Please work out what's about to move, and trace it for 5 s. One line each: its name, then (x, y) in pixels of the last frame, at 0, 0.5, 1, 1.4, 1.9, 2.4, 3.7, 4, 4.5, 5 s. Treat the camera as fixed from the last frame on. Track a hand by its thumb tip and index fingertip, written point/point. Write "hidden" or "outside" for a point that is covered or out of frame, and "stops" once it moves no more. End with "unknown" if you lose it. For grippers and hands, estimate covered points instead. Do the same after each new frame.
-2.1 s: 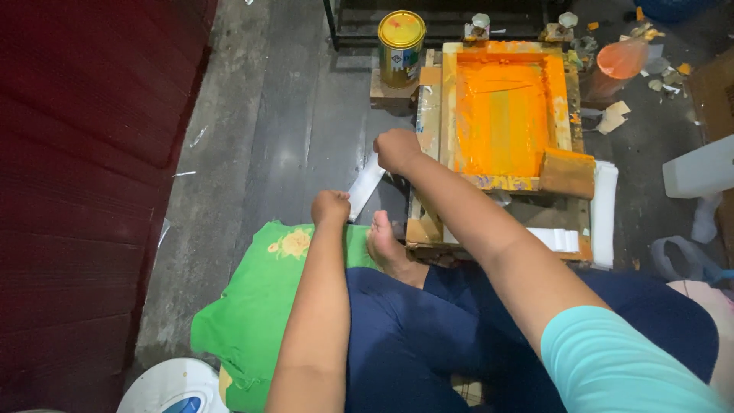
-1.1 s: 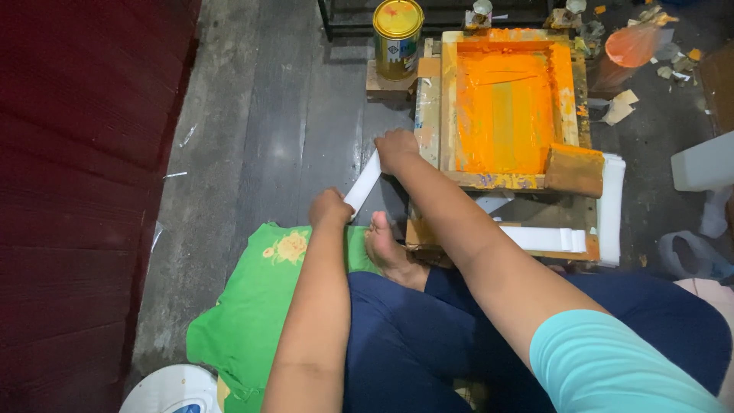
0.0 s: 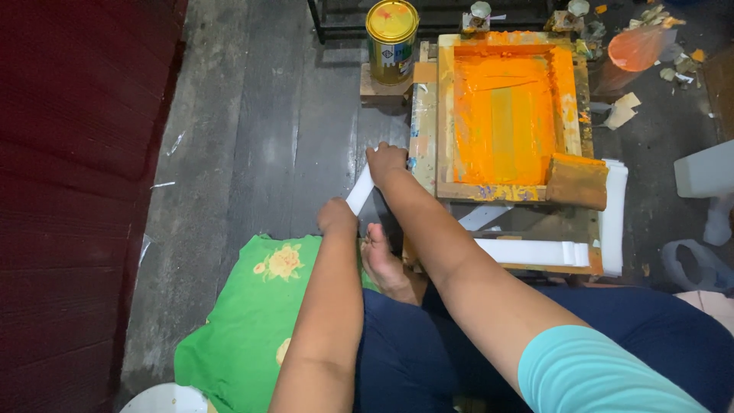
stack of white plastic strips: (361, 189) (361, 190) (362, 187) (362, 188) (406, 203) stops
left hand: (345, 215)/(341, 212) (351, 223)/(336, 207) (354, 217)/(337, 201) (356, 215)/(336, 193) (414, 189)/(379, 157) (498, 236)/(477, 185) (502, 271)/(493, 239) (496, 267)/(492, 240) stops
right hand: (381, 169)/(375, 159) (376, 170)/(373, 156) (372, 168)/(367, 144) (360, 158)/(349, 127) (510, 212)/(510, 171) (616, 207)/(671, 144) (544, 264)/(527, 232) (542, 261)/(527, 241) (539, 260)/(524, 238) (539, 258)/(524, 235)

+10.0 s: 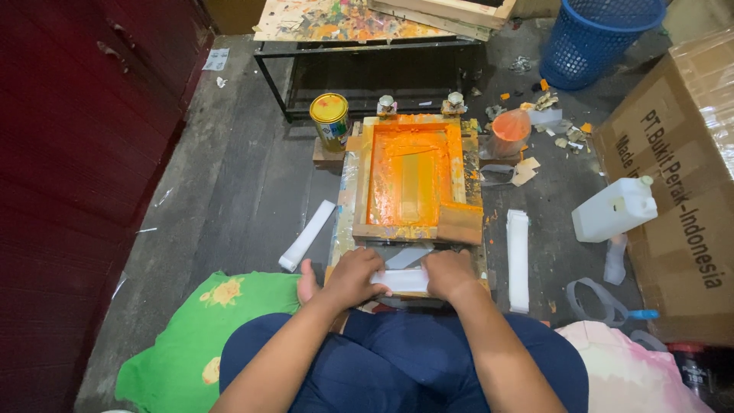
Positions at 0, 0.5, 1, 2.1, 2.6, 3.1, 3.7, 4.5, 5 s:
single translucent plastic strip: (406, 279) (405, 278) (400, 227) (391, 217) (388, 217) (387, 217) (367, 233) (346, 245) (348, 241)
left hand: (388, 291)/(380, 276) (388, 291)/(378, 276) (366, 228)/(363, 230) (337, 221)/(340, 219) (335, 221)/(337, 219) (333, 221)/(336, 219) (368, 236)/(371, 215) (391, 244)/(401, 229) (387, 240)/(396, 233)
right hand: (435, 282)/(430, 275) (435, 283)/(429, 275) (430, 232)/(435, 222) (434, 217)/(432, 213) (433, 217)/(432, 210) (432, 218)/(430, 211) (410, 232)/(409, 225) (386, 242)/(388, 243) (384, 243)/(384, 240)

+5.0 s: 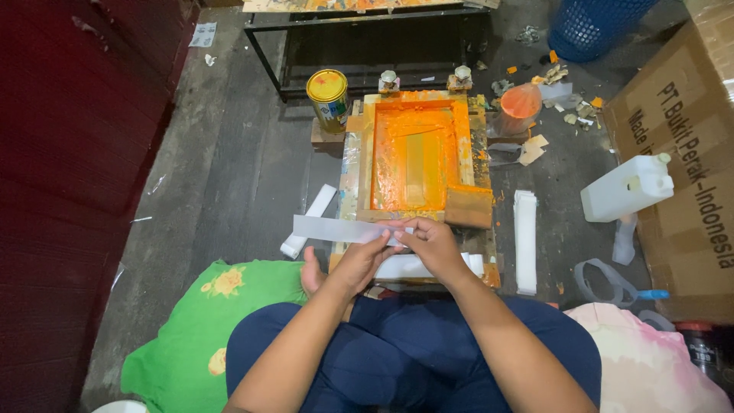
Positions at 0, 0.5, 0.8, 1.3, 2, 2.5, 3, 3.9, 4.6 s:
single translucent plastic strip: (352, 231) (358, 230) (362, 230) (367, 228) (378, 224) (387, 222) (394, 220) (403, 218) (409, 216)
left hand: (392, 229)/(402, 221) (388, 224)/(400, 217) (388, 224)/(396, 217) (384, 222)/(390, 213) (373, 217)/(381, 209) (373, 218)/(378, 210) stops
right hand: (390, 232)/(390, 229) (399, 231)/(396, 226) (402, 229)/(399, 224) (409, 225)/(407, 222) (423, 215)/(421, 215) (430, 209)/(429, 209) (436, 205)/(437, 206) (446, 204)/(448, 204) (454, 201)/(454, 201)

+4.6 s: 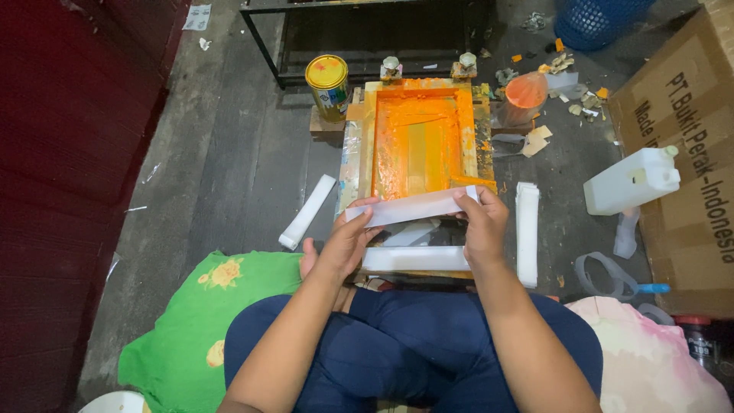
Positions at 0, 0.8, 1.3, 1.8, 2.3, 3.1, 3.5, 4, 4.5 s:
single translucent plastic strip: (411, 206) (412, 206) (415, 204) (418, 202) (420, 198) (424, 203) (443, 210) (449, 221) (450, 224)
left hand: (371, 207)/(375, 199) (370, 208)/(374, 199) (369, 208)/(374, 198) (363, 205)/(367, 195) (357, 205)/(358, 192) (361, 207)/(360, 196) (377, 214)/(374, 204) (392, 227)/(389, 217) (395, 230)/(391, 218)
right hand: (457, 192)/(457, 192) (457, 192)/(458, 191) (460, 191)/(460, 191) (464, 190)/(464, 189) (465, 189)/(466, 187) (443, 197)/(440, 201) (418, 213)/(418, 219) (399, 221)/(396, 222) (397, 225)/(394, 214)

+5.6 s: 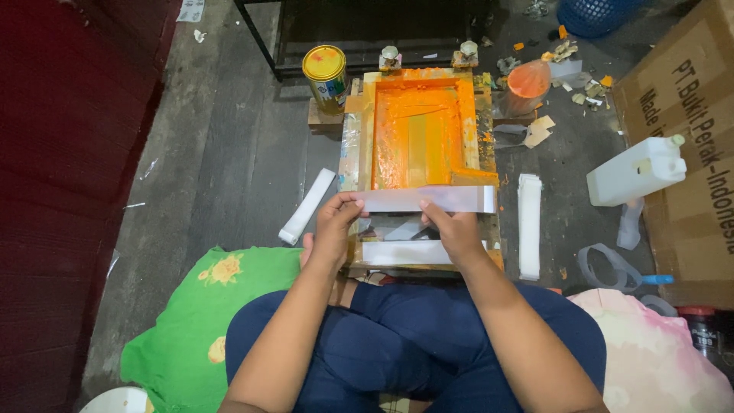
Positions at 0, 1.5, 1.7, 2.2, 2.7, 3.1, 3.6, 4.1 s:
single translucent plastic strip: (425, 200) (410, 188) stops
left hand: (361, 202)/(361, 198) (347, 198)/(346, 194) (347, 198)/(346, 193) (349, 198)/(347, 193) (349, 200)/(347, 194) (349, 200)/(347, 195) (348, 198)/(342, 196) (337, 201)/(341, 192)
right hand: (424, 202)/(424, 208) (455, 184)/(455, 181) (456, 184)/(455, 180) (456, 186)/(458, 179) (455, 188)/(457, 182) (454, 189)/(457, 185) (459, 192)/(458, 183) (465, 193)/(457, 181)

